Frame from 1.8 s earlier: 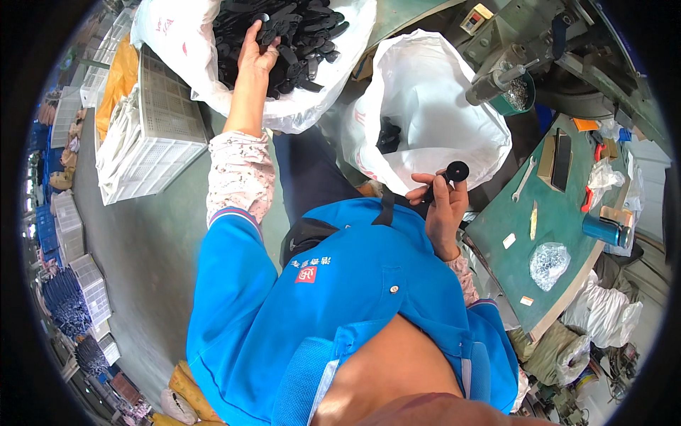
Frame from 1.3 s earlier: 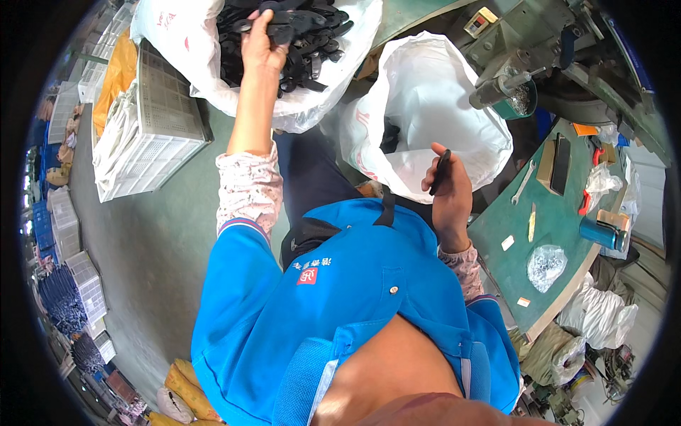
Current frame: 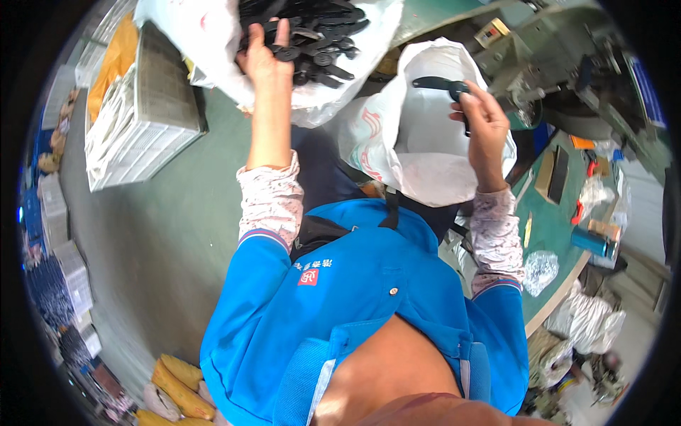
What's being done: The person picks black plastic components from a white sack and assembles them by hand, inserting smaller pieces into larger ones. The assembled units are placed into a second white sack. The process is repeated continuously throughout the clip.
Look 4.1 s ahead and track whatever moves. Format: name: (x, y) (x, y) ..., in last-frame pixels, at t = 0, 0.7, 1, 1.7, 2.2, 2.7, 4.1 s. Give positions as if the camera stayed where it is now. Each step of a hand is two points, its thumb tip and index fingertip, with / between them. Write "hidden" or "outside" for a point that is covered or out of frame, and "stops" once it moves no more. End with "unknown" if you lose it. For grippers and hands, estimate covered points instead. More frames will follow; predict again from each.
black plastic lever with round head: (463, 104) (539, 87) (538, 95) hidden hidden hidden hidden
bunch of black plastic parts: (279, 45) (442, 65) (448, 86) (439, 88) (456, 108) (465, 102) (453, 112)
black plastic two-arm hinge: hidden hidden hidden hidden (478, 136) (530, 106) hidden
left hand: (252, 26)/(242, 32) (439, 39)/(438, 38) (449, 60)/(452, 62) (444, 74)/(441, 63) (477, 113)/(473, 106) (478, 98)/(476, 90) (477, 114)/(479, 95)
right hand: (465, 98)/(464, 82) (547, 88)/(539, 76) (451, 126)/(461, 109) (573, 101)/(564, 89) (490, 127)/(491, 102) (546, 115)/(539, 107) (517, 127)/(513, 108)

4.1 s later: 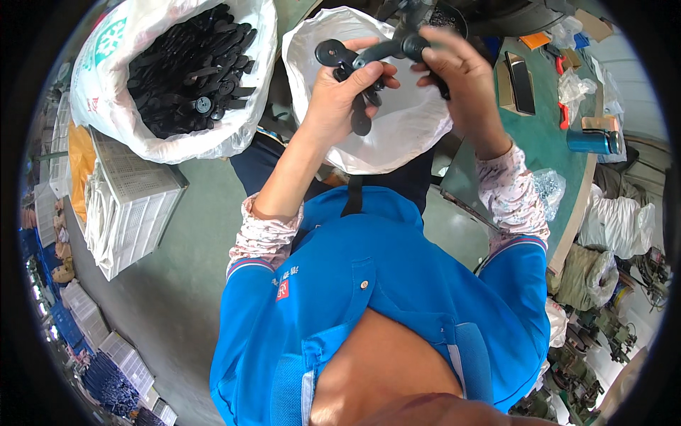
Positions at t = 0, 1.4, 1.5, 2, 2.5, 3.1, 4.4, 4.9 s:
black plastic lever with round head: (360, 115) (369, 117) (365, 117) (360, 104) (395, 114) (394, 133) (392, 138) (392, 139)
left hand: (375, 64)/(375, 43) (379, 64)/(406, 75) (374, 66)/(400, 72) (352, 57)/(369, 47) (255, 85)/(249, 41) (234, 93)/(255, 40) (212, 126)/(242, 80) (214, 125)/(238, 91)
right hand: (431, 54)/(420, 37) (443, 55)/(438, 28) outside (438, 31)/(426, 24) (401, 133)/(399, 127) (397, 151)/(395, 147) (394, 154)/(393, 151) (395, 156)/(394, 153)

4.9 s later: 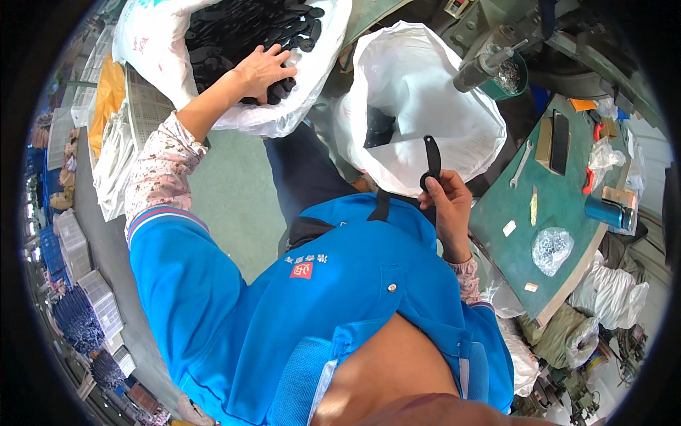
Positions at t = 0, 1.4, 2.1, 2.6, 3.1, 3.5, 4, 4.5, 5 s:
black plastic lever with round head: (432, 164) (444, 169) (453, 92) (533, 72) (515, 64) hidden hidden hidden hidden
bunch of black plastic parts: hidden (251, 31) (404, 94) (406, 85) (405, 75) (415, 74) (425, 92) (433, 93) (427, 98)
black plastic lever with round head: hidden hidden hidden hidden (426, 112) (453, 148) (511, 99) (527, 61) (513, 65)
left hand: (258, 98)/(291, 72) (252, 11)/(257, 11) (427, 98)/(433, 102) (423, 75)/(439, 80) (409, 49)/(422, 55) (428, 70)/(438, 72) (448, 100)/(456, 100) stops
right hand: (431, 180)/(429, 176) (446, 166)/(446, 159) (468, 97)/(453, 68) (541, 60)/(534, 47) (490, 96)/(496, 75) (451, 155)/(455, 139) (510, 90)/(505, 73) (524, 25)/(512, 26) (504, 93)/(491, 83)

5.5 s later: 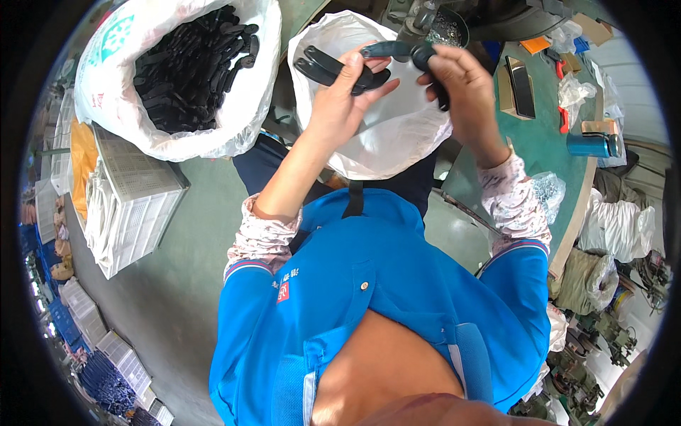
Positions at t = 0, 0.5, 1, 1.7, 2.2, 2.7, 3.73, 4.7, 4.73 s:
bunch of black plastic parts: (343, 72) (345, 66) (371, 83) hidden hidden hidden hidden hidden hidden
black plastic lever with round head: hidden hidden hidden (405, 120) (383, 103) (406, 107) hidden (396, 135) (397, 135)
black plastic lever with round head: (434, 77) (453, 21) hidden hidden hidden hidden hidden hidden hidden
black plastic lever with round head: hidden hidden (412, 66) (464, 30) (455, 25) hidden hidden hidden hidden
left hand: (350, 56)/(373, 48) (336, 46)/(369, 36) (348, 54)/(391, 53) (404, 101)/(415, 80) (372, 84)/(389, 61) (263, 57)/(255, 25) (236, 63)/(241, 27) (248, 81)/(254, 62) (248, 81)/(252, 63)
right hand: (436, 61)/(427, 50) outside (429, 68)/(432, 60) outside (430, 73)/(424, 51) (415, 127)/(408, 119) unknown

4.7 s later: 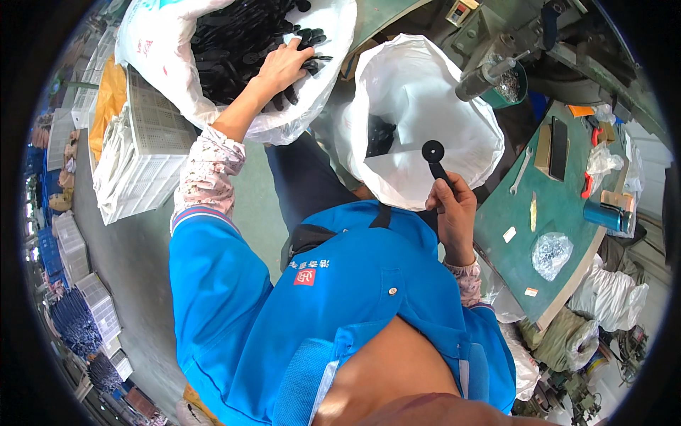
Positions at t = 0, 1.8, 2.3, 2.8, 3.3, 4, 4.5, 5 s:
black plastic lever with round head: (436, 164) (506, 94) (512, 68) (508, 74) hidden hidden hidden hidden
bunch of black plastic parts: hidden (421, 104) (415, 88) (412, 94) (426, 128) (437, 151) (426, 111) (426, 121)
black plastic lever with round head: hidden hidden hidden (465, 113) (518, 147) (492, 117) (527, 80) hidden
left hand: (300, 70)/(309, 52) (409, 98)/(423, 87) (408, 79)/(417, 65) (413, 90)/(422, 75) (417, 119)/(435, 107) (424, 138)/(450, 128) (427, 96)/(438, 87) (437, 111)/(443, 107)
right hand: (441, 184)/(436, 174) (520, 78)/(512, 62) (517, 52)/(506, 41) (479, 138)/(477, 134) (530, 115)/(510, 107) (512, 112)/(492, 95) (525, 36)/(514, 30) (468, 135)/(457, 116)

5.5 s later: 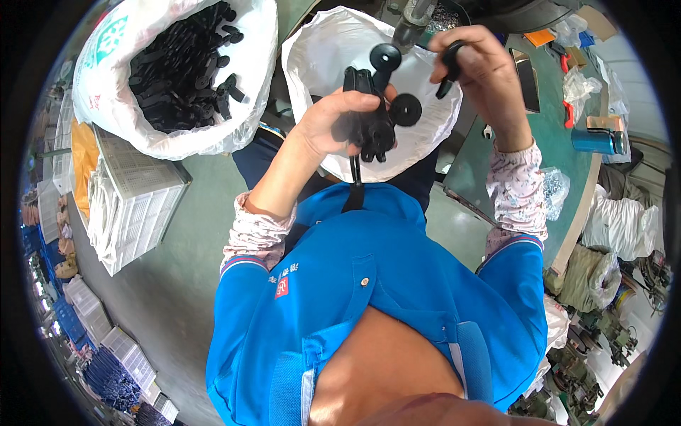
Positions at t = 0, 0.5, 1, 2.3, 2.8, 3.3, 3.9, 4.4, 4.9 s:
bunch of black plastic parts: (372, 115) (381, 114) (356, 83) (366, 102) (369, 97) (377, 104) (374, 118) (354, 90) (352, 76)
black plastic lever with round head: (450, 68) (444, 49) (454, 19) hidden hidden hidden hidden hidden hidden
black plastic lever with round head: hidden hidden hidden (386, 100) (389, 90) (403, 99) (401, 95) (411, 8) (412, 10)
black plastic lever with round head: hidden hidden hidden (369, 136) (374, 126) (381, 136) (373, 147) (375, 115) (387, 132)
left hand: (371, 95)/(394, 94) (372, 86)/(399, 86) (350, 57)/(371, 62) (379, 72)/(385, 82) (380, 67)/(384, 76) (390, 76)/(393, 80) (403, 103)/(414, 94) (334, 38)/(366, 59) (335, 35)/(380, 51)
right hand: (469, 53)/(446, 41) (439, 30)/(423, 22) outside (452, 5)/outside outside (400, 84)/(392, 73) (424, 77)/(411, 66) outside (383, 143)/(373, 121)

